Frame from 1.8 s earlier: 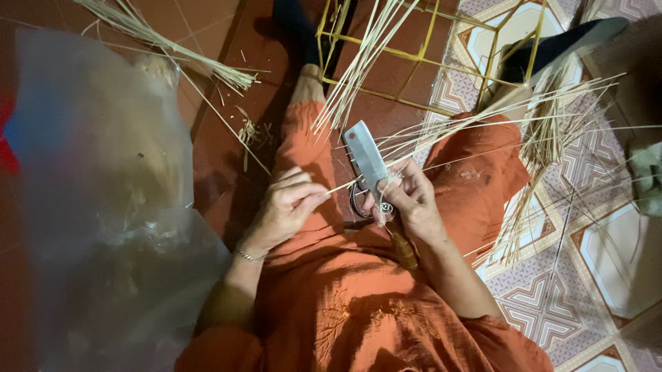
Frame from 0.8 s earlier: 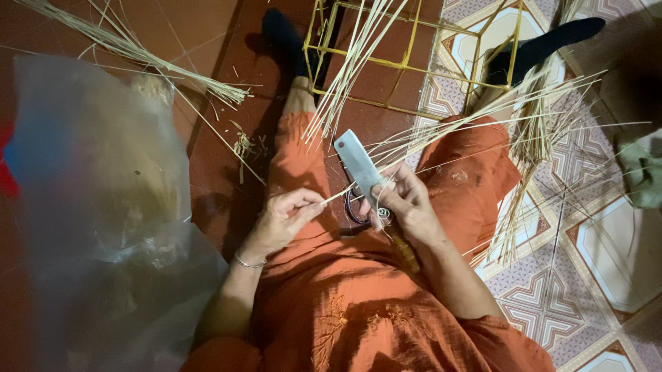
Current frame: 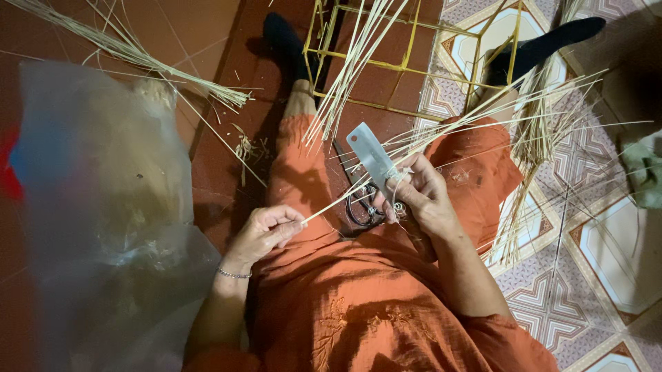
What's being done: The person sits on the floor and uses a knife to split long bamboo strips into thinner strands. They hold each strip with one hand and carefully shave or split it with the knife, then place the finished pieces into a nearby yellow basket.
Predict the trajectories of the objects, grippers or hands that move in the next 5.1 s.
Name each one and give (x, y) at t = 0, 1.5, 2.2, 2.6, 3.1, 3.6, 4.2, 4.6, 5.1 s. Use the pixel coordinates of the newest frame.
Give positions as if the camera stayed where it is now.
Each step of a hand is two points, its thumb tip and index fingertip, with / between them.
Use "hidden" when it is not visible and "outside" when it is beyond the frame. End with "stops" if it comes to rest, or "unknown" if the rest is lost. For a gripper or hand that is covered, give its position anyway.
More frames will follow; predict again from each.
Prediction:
cleaver knife with wooden handle: (388, 184) (527, 138) (410, 176) (446, 169) (356, 216) (382, 193) (357, 217) (351, 219) (375, 196)
thin bamboo strip: (440, 139) (408, 132) (458, 120) (444, 129) (448, 134) (439, 136) (449, 130) (442, 133) (443, 129)
left hand: (299, 226)/(303, 226) (261, 223)/(267, 226) (321, 209)/(326, 208) (306, 212)/(308, 209) (334, 213)/(337, 217) (311, 229)/(316, 230) (327, 214)/(324, 223) (326, 218)/(331, 215) (323, 221)/(328, 221)
right hand: (392, 180)/(392, 171) (527, 131)/(524, 132) (411, 169)/(409, 154) (450, 163)/(444, 135) (356, 208)/(352, 204) (385, 184)/(384, 181) (357, 209)/(343, 193) (352, 214)/(345, 207) (380, 190)/(375, 186)

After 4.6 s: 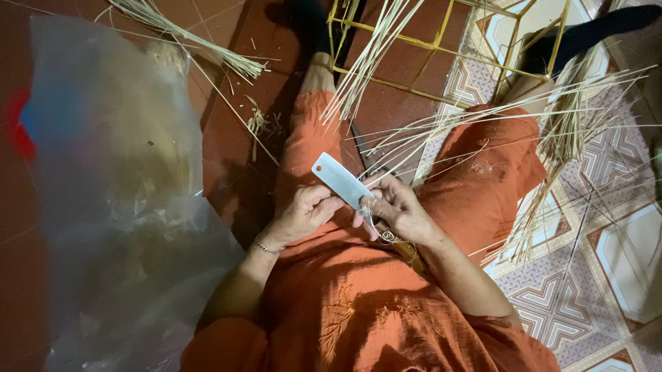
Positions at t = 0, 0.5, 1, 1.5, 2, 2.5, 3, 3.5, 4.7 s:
cleaver knife with wooden handle: (364, 205) (392, 183) (365, 208) (377, 198) (398, 180) (411, 169) (412, 167) (412, 168) (391, 175)
thin bamboo strip: (471, 122) (473, 117) (467, 121) (473, 122) (464, 127) (446, 136) (484, 115) (498, 104) (464, 121)
left hand: (339, 201)/(344, 199) (335, 204)/(340, 204) (344, 200)/(346, 202) (341, 204)/(342, 206) (317, 208)/(318, 208) (298, 211)/(297, 210) (288, 227)/(292, 212) (356, 190)/(355, 185) (314, 204)/(317, 201)
right hand: (366, 199)/(359, 191) (397, 177)/(393, 172) (366, 203)/(362, 194) (384, 190)/(379, 185) (404, 172)/(402, 166) (417, 162)/(416, 156) (417, 159)/(419, 156) (419, 164)/(421, 157) (398, 172)/(396, 166)

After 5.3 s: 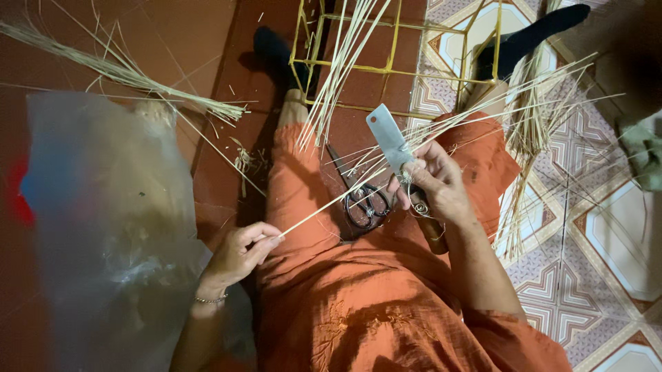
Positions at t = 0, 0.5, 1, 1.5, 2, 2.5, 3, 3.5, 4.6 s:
cleaver knife with wooden handle: (404, 172) (455, 154) (361, 204) (445, 162) (360, 215) (400, 178) (354, 224) (389, 187) (420, 172)
thin bamboo strip: (424, 145) (421, 141) (432, 122) (441, 132) (440, 131) (436, 135) (437, 134) (440, 134) (433, 146)
left hand: (278, 240)/(280, 240) (268, 239)/(270, 241) (328, 203)/(330, 201) (296, 221)/(301, 219) (331, 215)/(331, 213) (303, 215)/(304, 209) (331, 216)/(335, 221) (317, 226)/(321, 228) (280, 221)/(287, 223)
right hand: (409, 163)/(410, 159) (459, 147)/(457, 134) (363, 202)/(353, 181) (442, 157)/(438, 133) (359, 207)/(352, 197) (400, 170)/(397, 158) (351, 215)/(344, 209) (390, 179)/(387, 175) (423, 159)/(421, 157)

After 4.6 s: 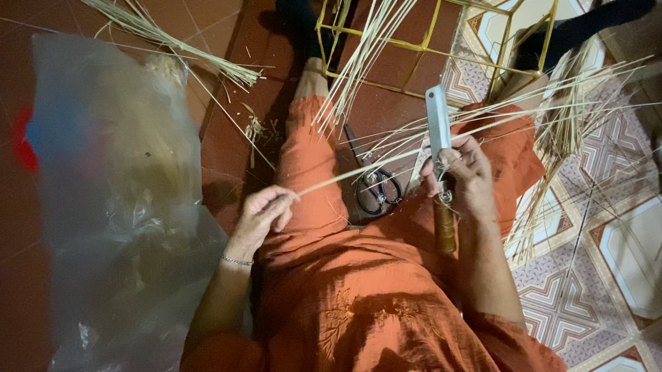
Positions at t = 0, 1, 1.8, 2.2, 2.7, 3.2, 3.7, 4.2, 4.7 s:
cleaver knife with wooden handle: (442, 163) (372, 180) (409, 175) (375, 191) (382, 191) (420, 167) (371, 205) (385, 196) (461, 172)
thin bamboo strip: (460, 137) (236, 158) (389, 123) (476, 103) (476, 110) (463, 118) (424, 125) (415, 148) (410, 145)
left hand: (289, 197)/(296, 200) (293, 152)/(314, 150) outside (338, 174)/(337, 173) (337, 199)/(343, 197) (312, 212)/(317, 213) (326, 200)/(332, 200) (293, 219)/(298, 218) (275, 216)/(280, 214)
right hand: (447, 150)/(445, 147) (371, 164)/(362, 157) (411, 166)/(396, 137) (375, 182)/(365, 160) (383, 182)/(381, 172) (427, 157)/(429, 145) (369, 196)/(364, 179) (383, 188)/(382, 180) (462, 153)/(461, 147)

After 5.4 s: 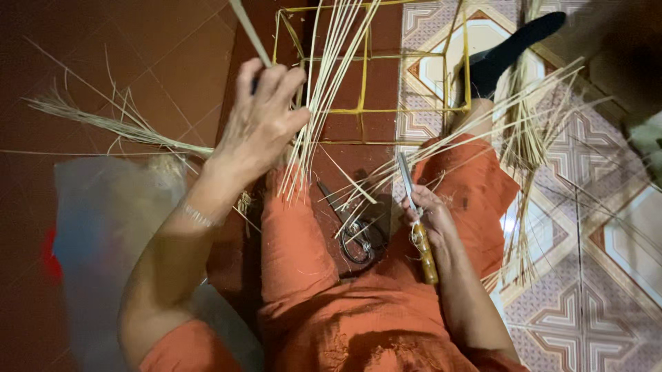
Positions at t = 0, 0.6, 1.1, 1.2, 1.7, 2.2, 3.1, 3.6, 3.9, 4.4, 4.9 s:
cleaver knife with wooden handle: (414, 214) (414, 234) (448, 227) (448, 226) (438, 221) (437, 219) (434, 216) (439, 215) (452, 211) (384, 240) (359, 257)
thin bamboo strip: (279, 88) (313, 98) hidden hidden hidden hidden hidden hidden hidden hidden hidden
thin bamboo strip: hidden hidden hidden hidden hidden hidden (477, 141) (464, 153) (461, 164) (444, 152) (447, 193)
left hand: (296, 106)/(299, 114) (307, 129)/(306, 134) (369, 214)/(374, 212) (373, 207)/(374, 202) (381, 181)/(383, 185) (373, 180)/(377, 161) (376, 200)/(379, 193) (375, 211)/(376, 219) (348, 224)/(352, 224) (336, 240)/(342, 236) (309, 258)/(317, 252)
right hand: (407, 183)/(399, 181) (410, 212)/(403, 208) (453, 203)/(442, 195) (453, 200)/(442, 190) (440, 194)/(430, 182) (437, 190)/(427, 175) (432, 186)/(423, 172) (440, 186)/(432, 175) (455, 184)/(444, 172) (381, 230)/(374, 212) (359, 254)/(344, 231)

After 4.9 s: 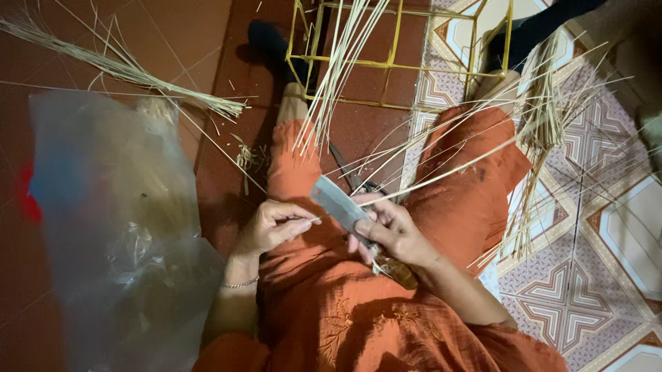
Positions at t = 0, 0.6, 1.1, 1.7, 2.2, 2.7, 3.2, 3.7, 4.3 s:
cleaver knife with wooden handle: (360, 227) (372, 203) (369, 218) (370, 215) (380, 202) (391, 190) (401, 177) (366, 190) (374, 188)
thin bamboo strip: (455, 170) (446, 116) (434, 131) (430, 134) (423, 143) (413, 160) (383, 175) (440, 124) (434, 133)
left hand: (306, 224)/(314, 219) (342, 207)/(346, 203) (350, 210)/(350, 210) (341, 228)/(345, 226) (323, 241)/(326, 239) (286, 262)/(291, 259) (234, 272)/(238, 273) (320, 211)/(317, 190) (319, 224)/(329, 222)
right hand: (360, 224)/(346, 199) (370, 195)/(365, 192) (367, 212)/(363, 201) (371, 211)/(370, 209) (381, 197)/(380, 194) (392, 185)/(391, 180) (402, 170)/(402, 169) (370, 187)/(369, 184) (379, 188)/(379, 184)

